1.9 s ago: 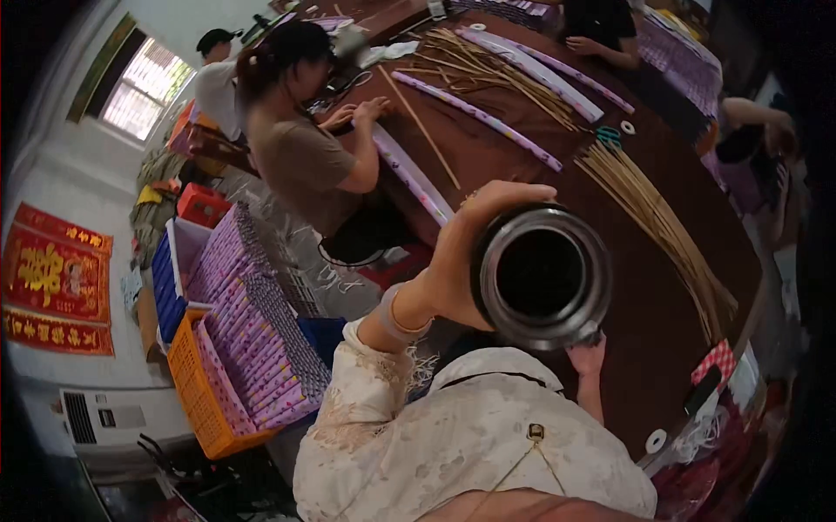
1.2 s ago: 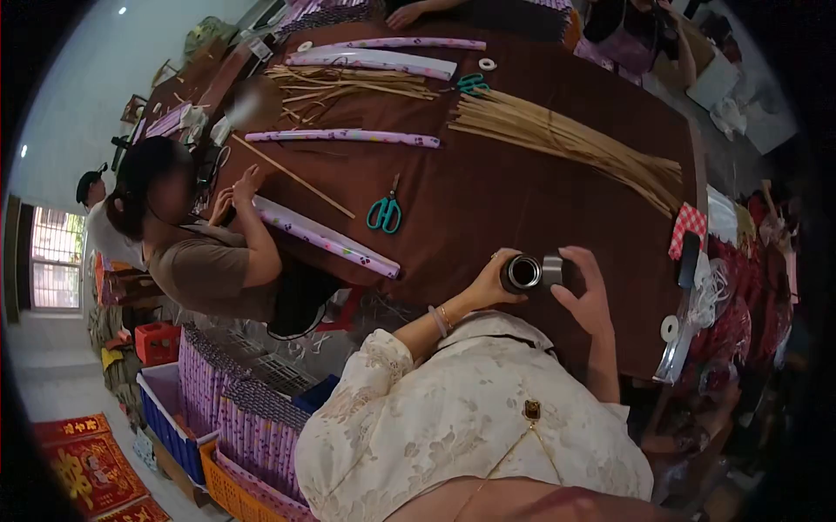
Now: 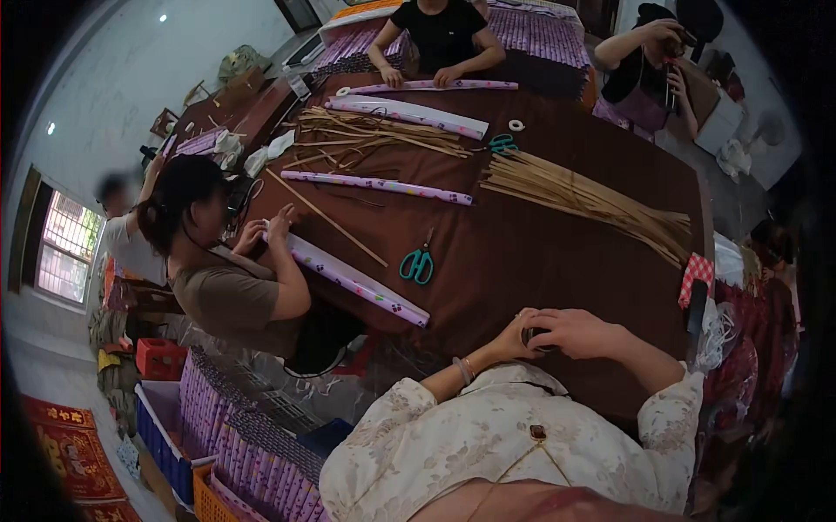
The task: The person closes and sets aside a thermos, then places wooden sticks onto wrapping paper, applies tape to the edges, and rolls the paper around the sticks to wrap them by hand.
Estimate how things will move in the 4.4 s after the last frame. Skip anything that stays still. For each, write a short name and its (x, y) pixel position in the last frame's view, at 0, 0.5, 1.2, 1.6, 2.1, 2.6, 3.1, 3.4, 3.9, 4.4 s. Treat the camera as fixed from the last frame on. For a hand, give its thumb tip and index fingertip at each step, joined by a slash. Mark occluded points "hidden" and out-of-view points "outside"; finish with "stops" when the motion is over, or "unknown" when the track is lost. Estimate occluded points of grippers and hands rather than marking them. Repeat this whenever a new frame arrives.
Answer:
black thermos: (528, 337) (531, 338) (528, 339) hidden hidden hidden hidden hidden (485, 317) (573, 340)
thermos lid: (537, 334) (545, 334) (545, 335) (540, 334) (545, 333) (545, 328) (538, 325) (535, 323) (542, 334) (600, 351)
left hand: (540, 355)/(546, 319) (542, 353)/(547, 318) (541, 356)/(547, 318) (537, 359)/(548, 322) (539, 357)/(546, 319) (538, 358)/(542, 321) (530, 356)/(538, 330) (417, 297)/(431, 279) (511, 324)/(515, 313) (574, 364)/(586, 332)
right hand: (561, 344)/(538, 344) (558, 347)/(535, 341) (545, 355)/(538, 324) (553, 357)/(536, 356) (534, 353)/(528, 316) (541, 353)/(539, 324) (531, 340)/(538, 318) (528, 330)/(550, 317) (540, 352)/(552, 318) (587, 358)/(606, 340)

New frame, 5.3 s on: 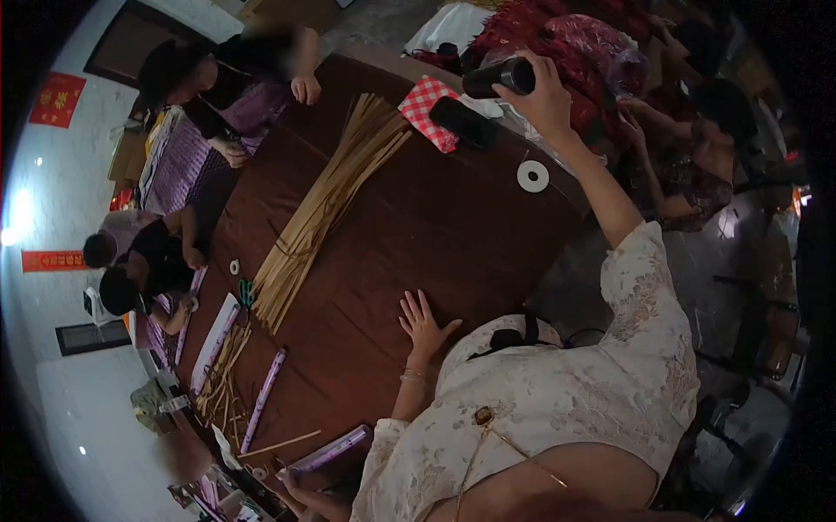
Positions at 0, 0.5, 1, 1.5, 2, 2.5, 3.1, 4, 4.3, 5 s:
black thermos: (491, 81) (459, 75) (458, 74) (458, 77) (458, 77) (458, 77) hidden hidden hidden hidden
thermos lid: (520, 76) (453, 50) (455, 53) (453, 63) (453, 63) hidden hidden hidden hidden hidden
thin purple paper-wrapped roll: (263, 399) (263, 399) (263, 399) (263, 399) (263, 399) (263, 399) (263, 399) (261, 409) (270, 424) (297, 440)
right hand: (498, 87)/(518, 56) (446, 64)/(448, 36) (456, 73)/(453, 27) (468, 272)/(464, 272) (468, 289)/(464, 285) (445, 418)/(441, 414) (371, 445)/(368, 443) (281, 379)/(284, 378) (304, 407)/(304, 403) (387, 415)/(373, 404)

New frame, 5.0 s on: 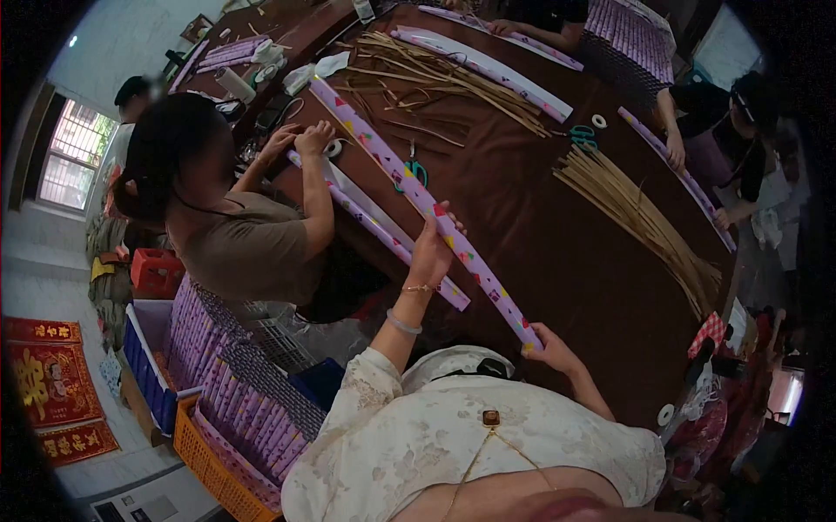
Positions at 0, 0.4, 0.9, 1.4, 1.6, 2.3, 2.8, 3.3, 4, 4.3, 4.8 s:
thin purple paper-wrapped roll: (431, 211) (420, 206) (401, 233) (344, 289) (321, 335) (249, 371) (206, 353) (207, 369) (217, 367) (217, 367) hidden
left hand: (428, 213)/(448, 204) (448, 250)/(453, 236) (439, 281)/(445, 261) (410, 345)/(415, 325) (373, 368)/(374, 345) (265, 395)/(271, 385) (282, 433)/(288, 429) (255, 413)/(262, 411) (245, 391)/(251, 390) (255, 407)/(261, 405) (321, 462)/(325, 460)
right hand: (524, 352)/(524, 328) (527, 366)/(521, 347) (530, 371)/(521, 357) (529, 373)/(521, 361) (509, 371)/(501, 360) (332, 370)/(328, 353) (236, 338)/(233, 328) (216, 351)/(212, 347) (232, 334)/(233, 332) (279, 311)/(281, 311) (305, 373)/(308, 371)

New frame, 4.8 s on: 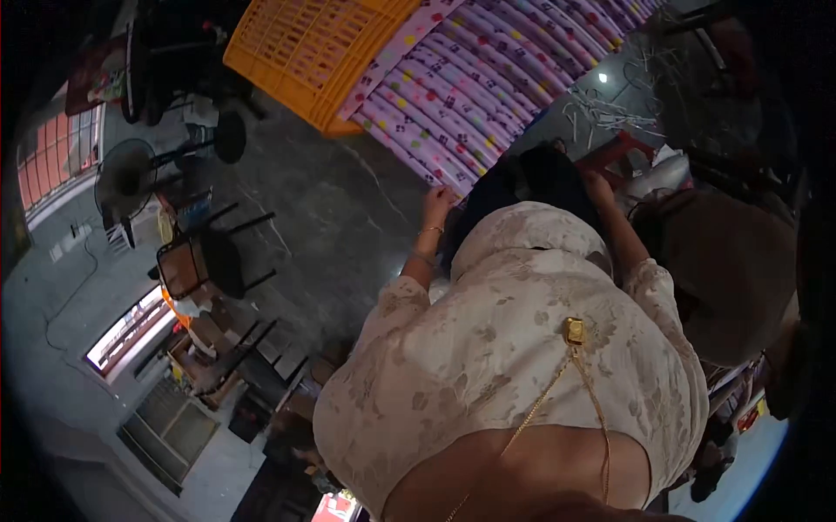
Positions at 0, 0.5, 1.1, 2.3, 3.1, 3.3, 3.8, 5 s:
roll of purple patterned wrapping paper: (411, 146) (415, 150) (445, 149) (713, 446) (558, 429) (553, 429) (552, 433) (549, 420)
left hand: (451, 187)/(451, 186) (425, 149)/(415, 155) (462, 144)/(461, 146) (618, 427)/(623, 424) (601, 396)/(600, 399) (592, 408)/(591, 410) (584, 417)/(589, 421) (587, 404)/(589, 410)
right hand: (582, 180)/(580, 176) (567, 200)/(568, 195) (573, 273)/(576, 267) (570, 440)/(576, 438) (518, 436)/(520, 443) (517, 432)/(523, 438) (524, 433)/(528, 439) (514, 423)/(519, 427)

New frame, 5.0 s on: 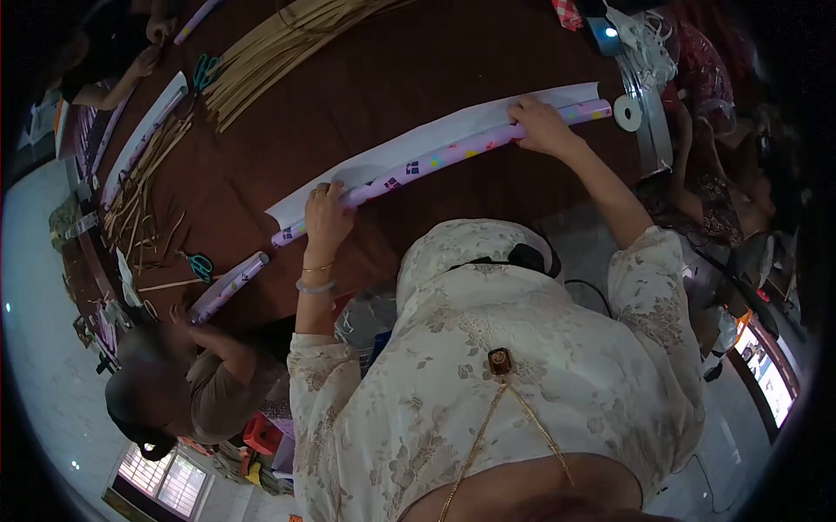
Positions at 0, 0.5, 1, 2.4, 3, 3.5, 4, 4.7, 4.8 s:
roll of purple patterned wrapping paper: (438, 159) (441, 161) (441, 172) (432, 162) (433, 157) (435, 151) (429, 141) stops
left hand: (348, 203)/(340, 185) (349, 220)/(336, 204) (349, 222)/(346, 206) (350, 210)/(339, 192) (345, 206)/(337, 188) (343, 208)/(336, 190) (345, 201)/(330, 177) (485, 297)/(486, 277) (486, 299)/(488, 276)
right hand: (523, 139)/(514, 117) (523, 140)/(516, 123) (527, 147)/(517, 128) (523, 145)/(519, 125) (522, 142)/(517, 119) (522, 136)/(518, 118) (521, 165)/(516, 150) (564, 302)/(570, 291) (563, 302)/(570, 292)

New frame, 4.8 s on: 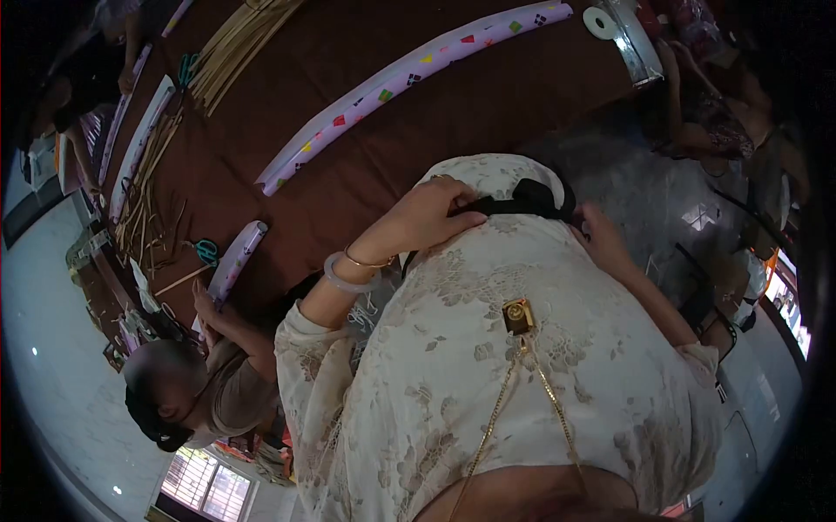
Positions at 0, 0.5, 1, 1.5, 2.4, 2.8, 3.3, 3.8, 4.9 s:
black waist bag: (536, 198) (536, 200) (536, 197) (532, 191) (649, 104) (624, 5) (512, 56) (430, 124) (419, 153)
left hand: (477, 222)/(476, 197) (467, 225)/(461, 204) (465, 222)/(465, 201) (464, 216)/(456, 201) (297, 298)/(305, 294) (392, 210)/(375, 189) (358, 100)/(397, 124) (350, 157)/(349, 149) (351, 198)/(349, 196)
right hand: (570, 226)/(576, 215) (569, 211)/(565, 211) (567, 219)/(558, 208) (568, 211)/(568, 206) unknown

